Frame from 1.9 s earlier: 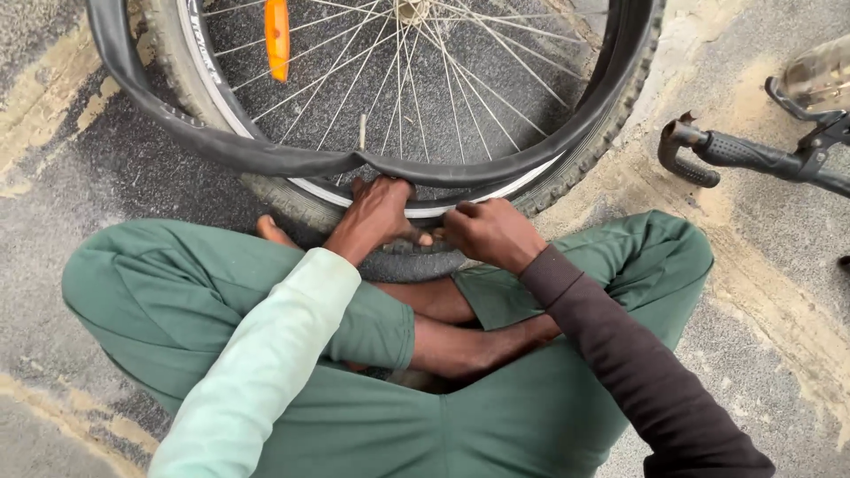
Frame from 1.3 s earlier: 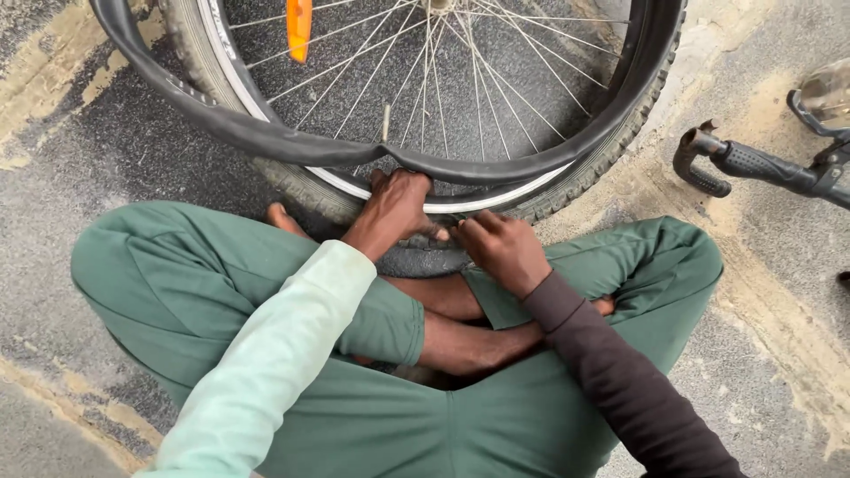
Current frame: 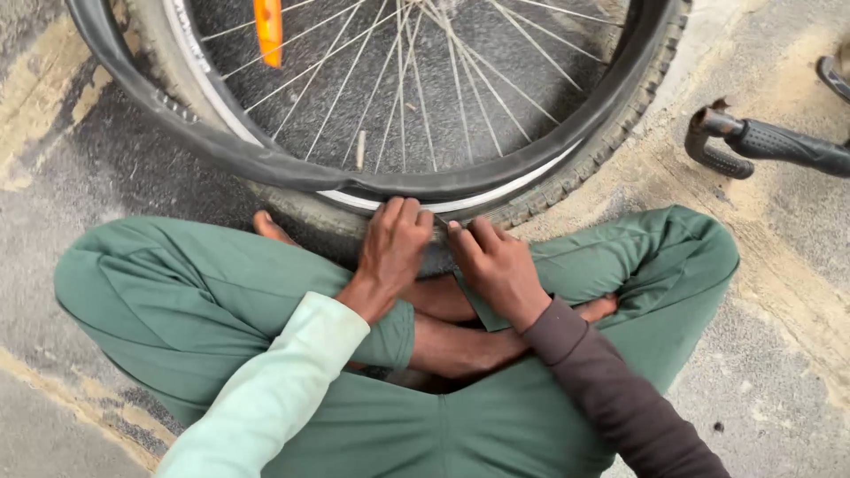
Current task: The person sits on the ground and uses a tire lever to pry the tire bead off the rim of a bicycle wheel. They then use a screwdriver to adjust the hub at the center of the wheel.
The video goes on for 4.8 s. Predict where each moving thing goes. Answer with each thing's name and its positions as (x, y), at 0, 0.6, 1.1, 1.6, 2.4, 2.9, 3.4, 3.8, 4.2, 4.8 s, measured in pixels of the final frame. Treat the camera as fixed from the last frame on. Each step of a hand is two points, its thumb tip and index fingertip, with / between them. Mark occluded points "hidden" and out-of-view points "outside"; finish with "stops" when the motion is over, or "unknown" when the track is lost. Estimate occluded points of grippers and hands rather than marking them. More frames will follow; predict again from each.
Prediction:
bicycle wheel with orange reflector: (414, 8) (420, 4) (410, 8) outside outside outside outside outside outside outside
green-handled screwdriver: (444, 224) (436, 198) (431, 178) (435, 185) (499, 221) (494, 221) (485, 213) (485, 196) (485, 178) (490, 229)
left hand: (416, 232)/(421, 226) (420, 219)/(421, 217) (411, 233)/(419, 185) (415, 221)/(419, 202) (412, 222)/(424, 196) (402, 222)/(419, 200) (400, 211)/(407, 202) (398, 205)/(404, 199) (400, 231)/(414, 199) (439, 254)/(426, 188)
right hand: (460, 249)/(452, 226) (429, 190)/(443, 186) (385, 151)/(429, 140) (397, 131)/(428, 142) (503, 239)/(506, 212) (506, 250)/(506, 218) (486, 244)/(488, 213) (445, 178)/(479, 174) (438, 128)/(476, 135) (488, 246)/(505, 225)

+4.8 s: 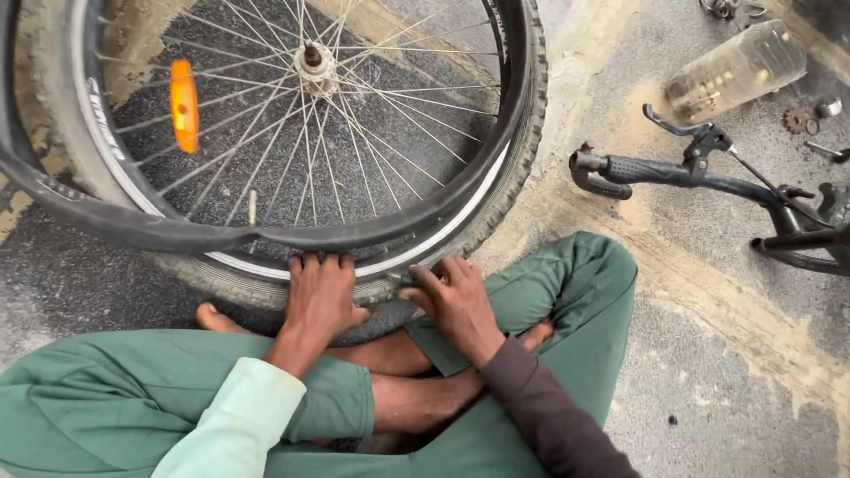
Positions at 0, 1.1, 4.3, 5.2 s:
bicycle wheel with orange reflector: (316, 72) (315, 72) (307, 173) (273, 42)
black rubber inner tube: (252, 236) (252, 236) (252, 236) (166, 245)
green-handled screwdriver: (404, 279) hidden (589, 91) (444, 194)
left hand: (367, 314)/(343, 255) (372, 312)/(365, 254) (348, 346)/(343, 318) (311, 231)/(271, 218)
right hand: (405, 294)/(416, 273) (373, 245)/(406, 248) (575, 98)/(569, 102) (409, 181)/(424, 189)

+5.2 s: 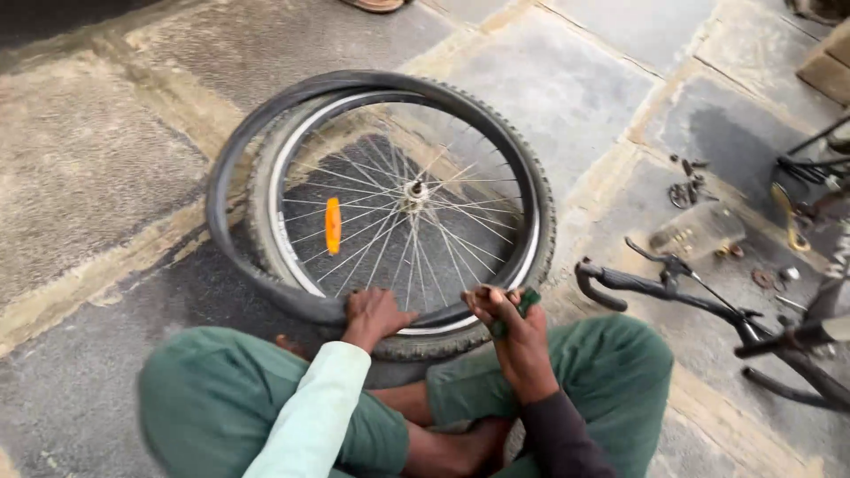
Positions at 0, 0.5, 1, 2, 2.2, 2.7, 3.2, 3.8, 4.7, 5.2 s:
bicycle wheel with orange reflector: (414, 199) (404, 249) (423, 286) stops
black rubber inner tube: (332, 312) (384, 422) outside outside stops
green-handled screwdriver: (518, 307) (485, 279) (481, 278) (445, 305) (440, 308) (440, 311) (435, 308) (446, 307) stops
left hand: (416, 316)/(388, 303) (401, 368)/(376, 358) (438, 306)/(438, 259) (422, 310)/(424, 273) (422, 309)/(423, 274) (423, 307)/(422, 273) (421, 300)/(427, 273) (418, 304)/(435, 276) (423, 308)/(434, 278) (424, 310)/(432, 278)
right hand: (498, 297)/(506, 302) (458, 279)/(466, 293) (453, 274)/(464, 286) (444, 312)/(444, 291) (439, 318)/(441, 292) (435, 319)/(446, 304) stops

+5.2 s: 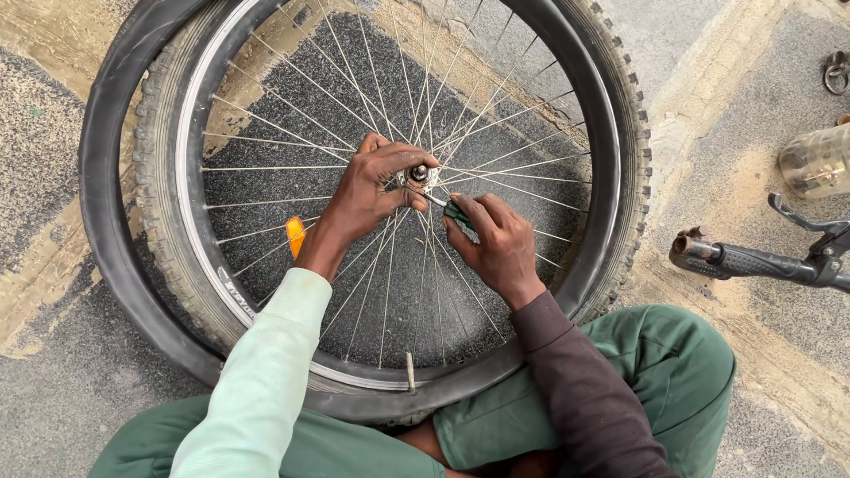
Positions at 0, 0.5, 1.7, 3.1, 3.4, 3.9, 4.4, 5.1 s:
left hand: (429, 208)/(438, 166) (430, 209)/(437, 165) (428, 206)/(436, 166) (427, 200)/(435, 163) (420, 192)/(433, 162) (429, 201)/(435, 155) (416, 188)/(435, 162) (397, 178)/(427, 155)

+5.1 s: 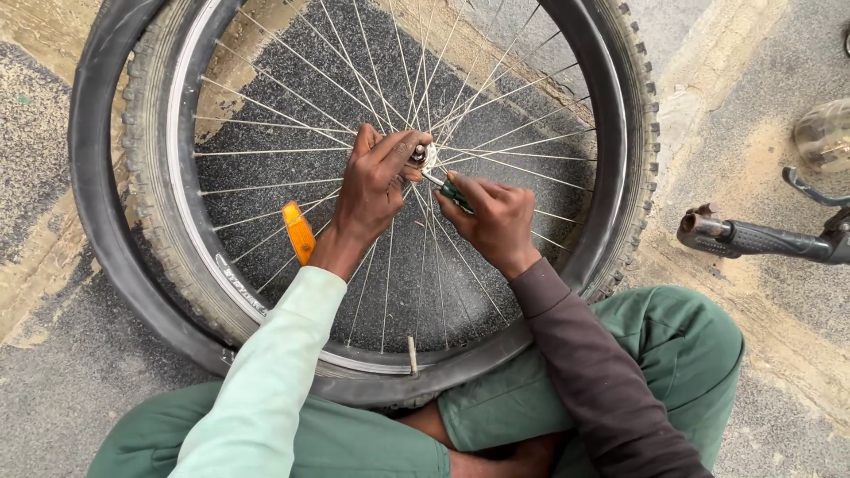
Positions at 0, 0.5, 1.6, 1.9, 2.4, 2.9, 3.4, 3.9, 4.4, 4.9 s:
green-handled screwdriver: (450, 193) (447, 182) (433, 180) (444, 185) (457, 190) (451, 193) stops
left hand: (397, 159)/(428, 134) (409, 159)/(428, 132) (404, 151)/(430, 130) (403, 149)/(431, 128) (405, 160)/(431, 130) (406, 161)/(431, 132) (418, 161)/(431, 134) (423, 167)/(430, 133) (413, 162)/(432, 131) (411, 165)/(432, 137)
right hand: (436, 196)/(448, 178) (434, 196)/(447, 208) (431, 189)/(432, 204) (430, 190)/(453, 207) (446, 200)/(459, 181) stops

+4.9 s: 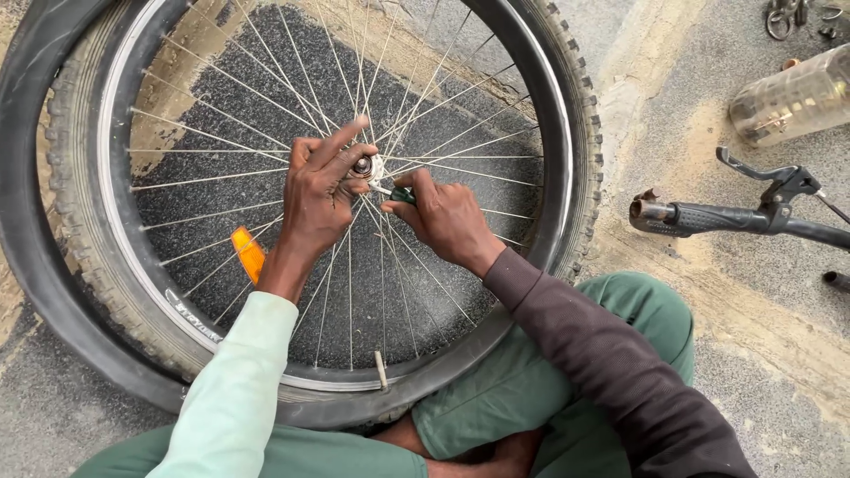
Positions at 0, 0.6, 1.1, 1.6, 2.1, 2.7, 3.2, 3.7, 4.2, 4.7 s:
green-handled screwdriver: (400, 195) (400, 192) (385, 190) (391, 196) (395, 208) (390, 204) (378, 199) (378, 196) (372, 192) (386, 220)
left hand: (361, 176)/(376, 147) (349, 173)/(373, 145) (380, 190)/(363, 180) (376, 190)/(384, 185) (373, 188)/(380, 184) (379, 191)/(389, 182) (393, 204)/(401, 186) (395, 200)/(403, 191) (388, 194)/(392, 194) (377, 193)/(376, 201)
right hand: (387, 209)/(406, 183) (384, 205)/(403, 193) (387, 201)/(401, 193) (389, 202)/(399, 200) (383, 223)/(393, 199) (387, 219)/(405, 214) (384, 217)/(403, 218) (384, 212)/(401, 233) (383, 215)/(382, 232) (395, 206)/(384, 234)

